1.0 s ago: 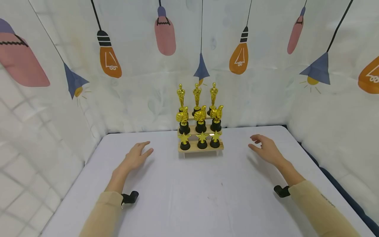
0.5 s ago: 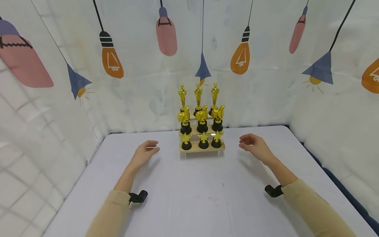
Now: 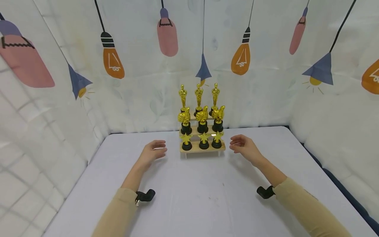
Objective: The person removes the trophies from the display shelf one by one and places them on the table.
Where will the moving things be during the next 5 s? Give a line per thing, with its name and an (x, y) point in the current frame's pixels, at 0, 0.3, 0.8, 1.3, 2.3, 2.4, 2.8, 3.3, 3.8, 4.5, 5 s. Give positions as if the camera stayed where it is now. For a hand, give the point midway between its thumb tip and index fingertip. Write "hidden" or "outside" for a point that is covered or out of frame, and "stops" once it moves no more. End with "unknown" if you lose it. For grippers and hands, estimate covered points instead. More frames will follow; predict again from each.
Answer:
gold star trophy: (217, 140) (217, 140) (217, 140) (217, 140) (217, 140) (217, 140) (218, 141) (219, 143) (217, 146) (207, 154) (200, 159)
left hand: (158, 147) (165, 146) (172, 145) stops
right hand: (226, 144) (221, 144) (217, 144) (215, 143) (212, 143) (212, 143) (213, 145) (214, 147) (211, 151) (203, 158) (195, 163)

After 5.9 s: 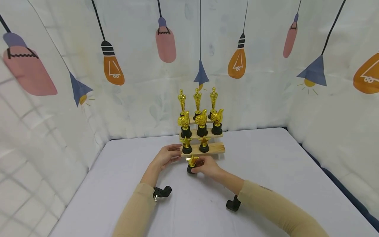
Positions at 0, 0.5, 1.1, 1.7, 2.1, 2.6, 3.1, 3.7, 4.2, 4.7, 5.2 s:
right hand: (186, 169) (184, 170) (184, 170) (193, 168) (199, 160) (204, 148) (201, 146) (199, 147) (199, 148) (200, 150) (200, 155)

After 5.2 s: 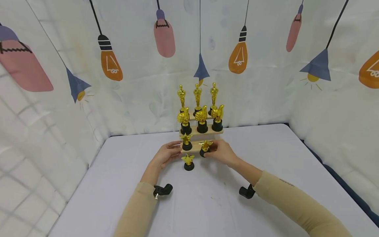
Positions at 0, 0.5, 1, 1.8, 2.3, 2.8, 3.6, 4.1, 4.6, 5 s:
gold star trophy: (205, 148) (205, 155) (204, 161) stops
right hand: (200, 152) (199, 160) (197, 163) (199, 165) (199, 163) (202, 164) (207, 157) (203, 149) (196, 145) (191, 145)

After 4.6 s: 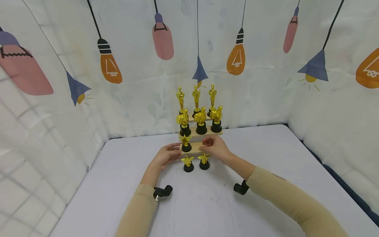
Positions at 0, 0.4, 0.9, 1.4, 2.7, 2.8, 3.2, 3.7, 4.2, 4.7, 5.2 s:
gold star trophy: (186, 144) (186, 144) (186, 144) (186, 144) (188, 144) (188, 144) (192, 143) (198, 142) (203, 142) (208, 143) (212, 145)
right hand: (195, 146) (190, 146) (186, 144) (181, 146) (183, 146) (183, 147) (187, 146) (193, 146) (199, 146) (203, 146) (208, 148)

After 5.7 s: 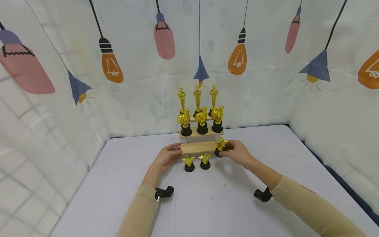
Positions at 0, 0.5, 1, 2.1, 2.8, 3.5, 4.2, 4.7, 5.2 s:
gold star trophy: (220, 147) (220, 155) (220, 159) stops
right hand: (216, 151) (216, 159) (215, 163) (225, 155) (223, 131) (215, 124) (213, 124) (213, 124) (216, 125)

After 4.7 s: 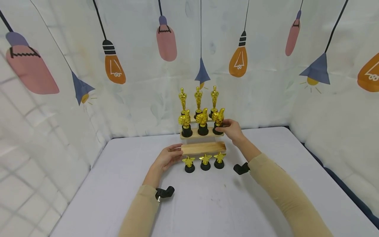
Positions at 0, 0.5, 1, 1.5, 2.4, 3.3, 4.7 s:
gold thumbs-up trophy: (219, 121) (220, 123) (221, 128) (218, 135) (205, 150) (196, 165) (189, 171)
right hand: (214, 125) (216, 126) (216, 132) (214, 140) (200, 156) (190, 172) (184, 176)

